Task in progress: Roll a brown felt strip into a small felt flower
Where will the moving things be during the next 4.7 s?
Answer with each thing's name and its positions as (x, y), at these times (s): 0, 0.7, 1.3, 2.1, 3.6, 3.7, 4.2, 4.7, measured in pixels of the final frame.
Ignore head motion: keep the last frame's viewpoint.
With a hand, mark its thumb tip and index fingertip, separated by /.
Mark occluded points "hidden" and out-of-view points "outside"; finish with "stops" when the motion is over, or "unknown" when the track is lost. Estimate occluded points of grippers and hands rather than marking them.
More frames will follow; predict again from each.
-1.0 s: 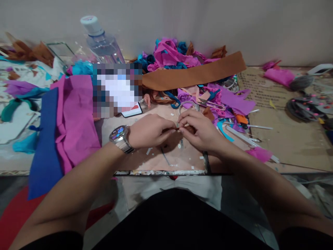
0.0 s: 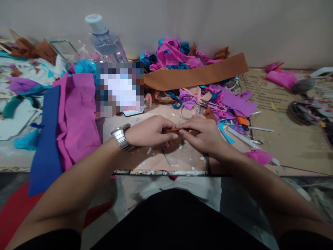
narrow twisted brown strip: (175, 129) (178, 126) (177, 128) (177, 130) (180, 124) stops
left hand: (179, 138)/(176, 141) (177, 128)/(177, 122) (178, 131)/(176, 134) (177, 134)/(179, 140) (175, 125)/(175, 126) (175, 125)/(175, 125) (178, 128)/(177, 128) (178, 129)/(176, 132)
right hand: (181, 130)/(177, 131) (184, 129)/(180, 121) (183, 129)/(179, 128) (183, 134)/(179, 133) (183, 125)/(181, 126) (183, 125)/(181, 126) (184, 128)/(184, 131) (184, 128)/(184, 130)

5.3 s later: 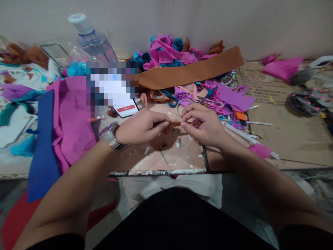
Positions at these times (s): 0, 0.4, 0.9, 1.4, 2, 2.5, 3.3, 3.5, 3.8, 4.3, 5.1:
left hand: (170, 126)/(171, 131) (174, 127)/(171, 134) (174, 132)/(170, 137) (175, 134)/(174, 140) (179, 134)/(177, 139) (176, 137)/(176, 140) (175, 128)/(171, 136) (174, 127)/(169, 132) (172, 127)/(169, 130) (171, 130)/(169, 132) (173, 129)/(170, 135)
right hand: (183, 124)/(183, 126) (179, 126)/(180, 128) (176, 132)/(177, 130) (176, 130)/(174, 130) (176, 129)/(173, 129) (178, 132)/(174, 131) (177, 127)/(175, 128) (177, 125)/(175, 126) (178, 126)/(176, 126) (180, 128)/(180, 131) (183, 128)/(183, 129)

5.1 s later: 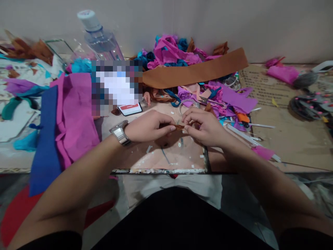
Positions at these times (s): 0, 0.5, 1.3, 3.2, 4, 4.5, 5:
narrow twisted brown strip: (179, 126) (178, 128) (177, 122) (184, 102) (188, 102) (182, 115) (176, 125)
left hand: (176, 129)/(172, 134) (174, 129)/(170, 135) (165, 125)/(165, 130) unknown
right hand: (186, 127)/(186, 129) (183, 132)/(180, 128) (189, 129)/(188, 123) (209, 102)/(213, 92) (233, 92)/(224, 93) (215, 98)/(205, 92) (177, 129)/(177, 128)

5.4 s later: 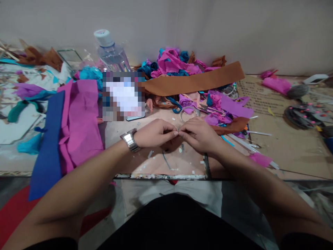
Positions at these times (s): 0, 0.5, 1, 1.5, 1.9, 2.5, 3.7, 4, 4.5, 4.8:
left hand: (180, 136)/(174, 142) (180, 134)/(178, 141) (180, 133)/(179, 140) (179, 134)/(179, 139) (178, 133)/(175, 139) (173, 131)/(175, 133) (176, 130)/(181, 130) (180, 130)/(179, 134) (180, 131)/(178, 136) (179, 133)/(175, 138)
right hand: (179, 134)/(180, 136) (180, 134)/(179, 135) (181, 131)/(179, 130) (182, 135)/(178, 134) (180, 132)/(178, 133) (183, 131)/(181, 133) (187, 128)/(188, 129) (185, 129)/(186, 130) (185, 129)/(185, 130) (181, 133)/(181, 131)

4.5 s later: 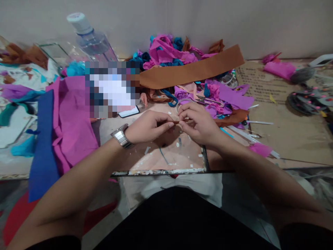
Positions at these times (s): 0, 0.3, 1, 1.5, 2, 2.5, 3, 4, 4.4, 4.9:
left hand: (175, 125)/(174, 130) (175, 127)/(172, 132) (179, 129)/(182, 136) (178, 131)/(178, 136) (178, 127)/(176, 135) (176, 128)/(173, 137) (171, 126)/(171, 127) (174, 125)/(176, 126) (174, 123)/(176, 125) (174, 128)/(172, 131)
right hand: (181, 123)/(181, 124) (177, 127)/(176, 125) (178, 127)/(173, 126) (179, 130)/(173, 129) (178, 130)/(174, 128) (177, 128)/(175, 128) (179, 124)/(177, 126) (181, 122)/(180, 123) (182, 120)/(182, 121) (176, 127)/(176, 126)

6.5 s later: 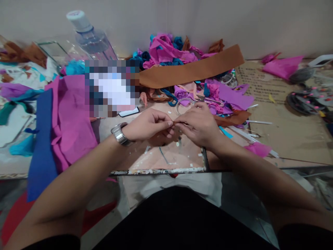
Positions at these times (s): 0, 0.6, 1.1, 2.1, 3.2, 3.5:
left hand: (177, 124)/(176, 131) (172, 124)/(173, 125) (172, 127)/(173, 128) (172, 120)/(174, 120) (177, 124)/(177, 125) (178, 124)/(179, 126)
right hand: (177, 124)/(175, 124) (178, 124)/(177, 124) (179, 125)/(180, 129) (182, 120)/(182, 122) (178, 124)/(176, 123) (178, 122)/(177, 123)

